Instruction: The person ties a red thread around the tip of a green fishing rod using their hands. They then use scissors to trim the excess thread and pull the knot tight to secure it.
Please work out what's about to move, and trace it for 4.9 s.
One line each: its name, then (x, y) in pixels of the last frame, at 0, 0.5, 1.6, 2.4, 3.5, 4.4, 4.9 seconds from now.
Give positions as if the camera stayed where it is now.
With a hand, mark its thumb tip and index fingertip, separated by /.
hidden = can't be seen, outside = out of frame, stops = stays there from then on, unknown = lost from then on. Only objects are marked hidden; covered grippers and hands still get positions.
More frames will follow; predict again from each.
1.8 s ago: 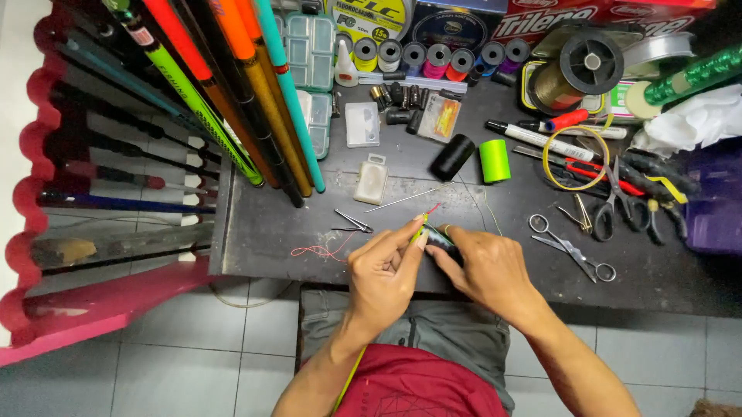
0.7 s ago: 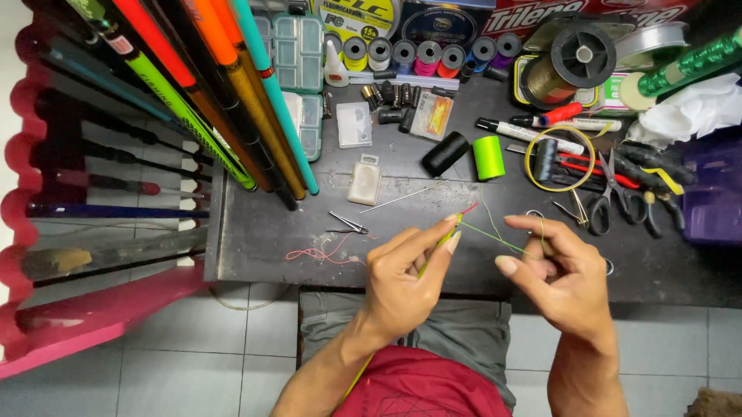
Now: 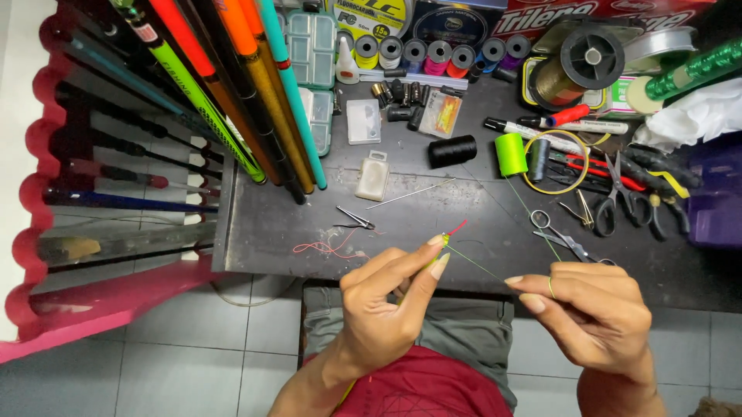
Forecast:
thin green fishing rod with red tip: (438, 250) (441, 268) (443, 288) (408, 305) (409, 311) (402, 298) (401, 294)
green thread strand: (481, 268) (481, 268) (516, 230) (473, 284) (491, 213) (494, 210) (497, 256)
left hand: (439, 264)/(438, 244) (442, 286)/(445, 256) (461, 298)/(446, 274) (435, 272)/(437, 254) (438, 281)/(438, 259) (426, 265)/(427, 246) (422, 263)/(425, 243)
right hand: (523, 295)/(512, 279) (525, 282)/(517, 271) (514, 285)/(506, 276) (534, 303)/(501, 300) (459, 262)/(454, 266) (436, 286)/(437, 277) (451, 320)/(415, 264)

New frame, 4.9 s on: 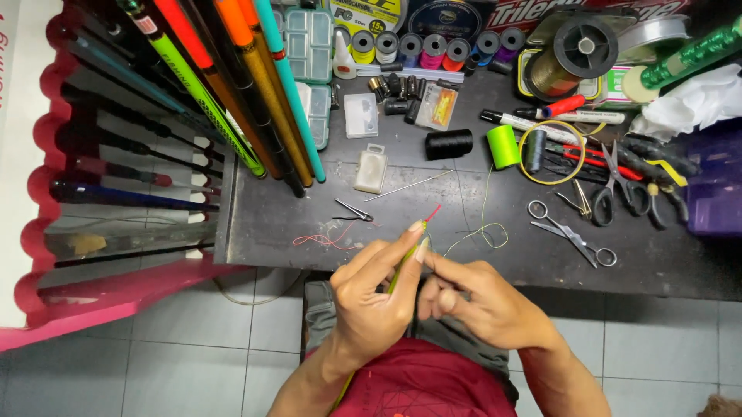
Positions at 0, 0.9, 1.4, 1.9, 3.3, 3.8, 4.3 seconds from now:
thin green fishing rod with red tip: (397, 278) (403, 294) (432, 269) (427, 280) (391, 282) (406, 243) (402, 238)
green thread strand: (487, 234) (478, 223) (492, 222) (485, 227) (475, 229) (472, 221) (471, 221)
left hand: (417, 248)/(419, 228) (432, 257)/(433, 239) (439, 282)/(439, 252) (449, 292)/(426, 273) (414, 251)/(413, 229) (412, 246)/(410, 225) (406, 240)/(407, 220)
right hand: (446, 304)/(411, 251) (486, 232)/(485, 232) (498, 263)/(499, 200) (496, 266)/(491, 205) (461, 229)/(468, 216) unknown

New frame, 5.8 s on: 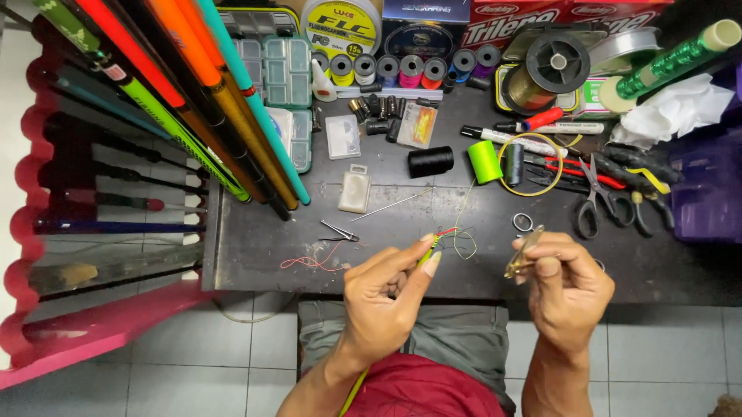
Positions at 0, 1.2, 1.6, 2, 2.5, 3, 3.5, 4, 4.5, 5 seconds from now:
thin green fishing rod with red tip: (425, 257) (427, 265) (428, 266) (416, 258) (336, 250) (403, 298) (394, 359) (387, 360) (394, 325) (402, 316)
gold nail clipper: (522, 255) (482, 245) (482, 246) (518, 231) (571, 218) stops
red thread loop: (315, 262) (315, 262) (315, 262) (315, 262) (315, 262) (315, 262) (280, 267) (315, 250) (351, 231) (390, 212)
green thread strand: (463, 237) (456, 216) (456, 216) (432, 233) stops
left hand: (433, 261)/(430, 238) (436, 268)/(434, 244) (436, 268)/(435, 245) (422, 262)/(419, 238) (345, 255)/(336, 233) (408, 299)/(408, 280) (417, 341)/(420, 321) (410, 342)/(412, 322) (404, 322)/(403, 302) (426, 288)/(426, 268)
right hand: (544, 256)/(537, 251) (490, 268)/(509, 242) (492, 264)/(509, 243) (527, 246)/(547, 223) (562, 215)/(574, 223) (456, 216)/(458, 211) (307, 260)/(306, 261) (277, 267)/(289, 261) (329, 216)/(332, 211) (410, 229)/(418, 212)

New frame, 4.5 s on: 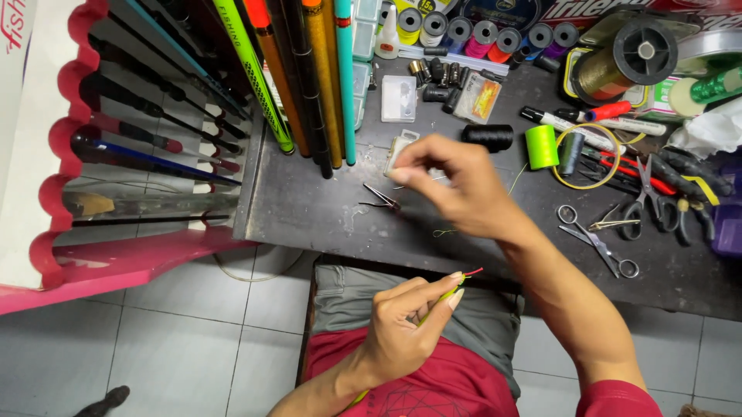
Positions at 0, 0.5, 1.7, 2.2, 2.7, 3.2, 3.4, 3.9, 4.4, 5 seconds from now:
thin green fishing rod with red tip: (445, 297) (464, 288) (467, 277) (473, 279) (489, 290) (474, 264) (476, 245) (467, 237) (475, 246) (478, 247)
red thread loop: (418, 196) (466, 180) (522, 227) (535, 229) (526, 227) (516, 224) (505, 219) (492, 209) (502, 217) (505, 223)
left hand: (455, 296)/(459, 275) (492, 263)/(499, 242) (490, 249)/(500, 230) (494, 251)/(508, 233) (495, 258)/(516, 242) (492, 254)/(499, 231) (482, 248)/(487, 223) (473, 239)/(476, 215) (481, 253)/(483, 230) (481, 258)/(485, 234)
right hand: (395, 176)/(398, 172) (475, 202)/(485, 185) (518, 243)/(563, 263) (535, 226)/(564, 266) (536, 230)/(561, 260) (565, 272)/(503, 209) (526, 287)/(504, 293) (595, 411)/(549, 394) (535, 249)/(525, 227) (543, 275)/(515, 264)

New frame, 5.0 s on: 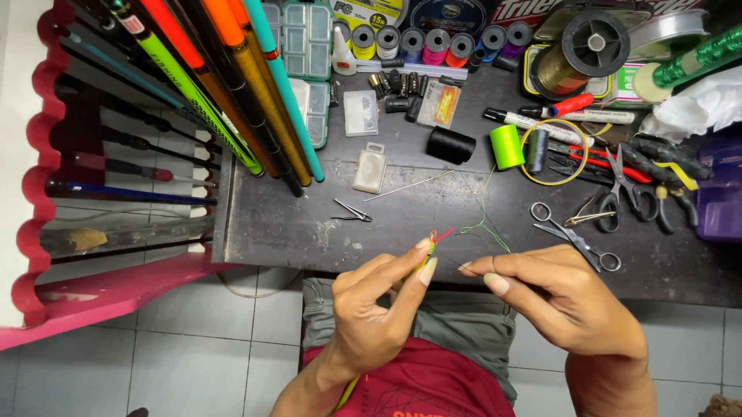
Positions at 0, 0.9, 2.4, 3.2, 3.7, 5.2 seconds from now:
thin green fishing rod with red tip: (424, 258) (424, 272) (432, 274) (440, 289) (443, 279) (424, 314)
red thread loop: (434, 235) (437, 249) (444, 256) (452, 267) (458, 265) (462, 258)
left hand: (429, 268)/(428, 245) (416, 284)/(432, 251) (435, 284)/(435, 261) (444, 303)/(447, 274) (433, 295)/(447, 268) (450, 281)/(456, 269)

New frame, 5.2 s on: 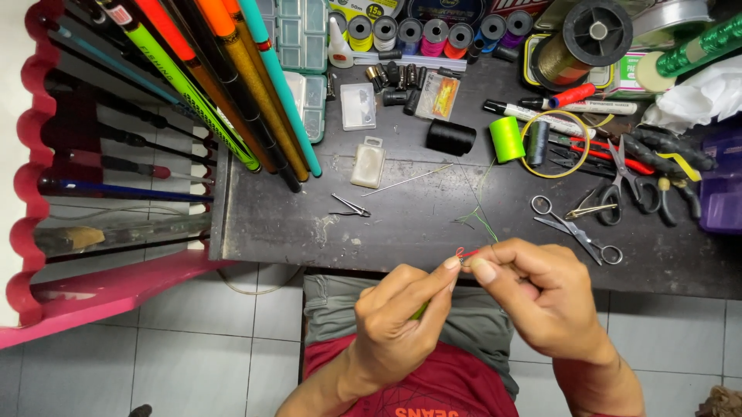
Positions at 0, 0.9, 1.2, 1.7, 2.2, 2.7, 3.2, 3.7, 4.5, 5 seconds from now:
thin green fishing rod with red tip: (421, 309) (428, 271) (423, 277) (403, 308) (428, 282) (440, 269) (437, 270) (405, 315) (426, 276) (428, 280)
red thread loop: (459, 253) (444, 252) (446, 253) (444, 247) (447, 246) (446, 244) (449, 250) (443, 252) stops
left hand: (448, 275)/(453, 263) (429, 286)/(434, 257) (444, 284)/(423, 248) (436, 275)/(438, 258) (445, 279)/(441, 256) (441, 276)/(441, 258) (435, 282)/(438, 253) (435, 278)/(431, 287) (438, 288)/(414, 283) (439, 291)/(415, 287)
right hand: (479, 268)/(469, 270) (486, 277)/(481, 263) (489, 275)/(481, 266) (486, 273)/(477, 262) (486, 274)/(478, 263) (479, 279)/(470, 271) (483, 277)/(472, 255) (486, 271)/(475, 264) (477, 286)/(470, 279) (484, 284)/(478, 276)

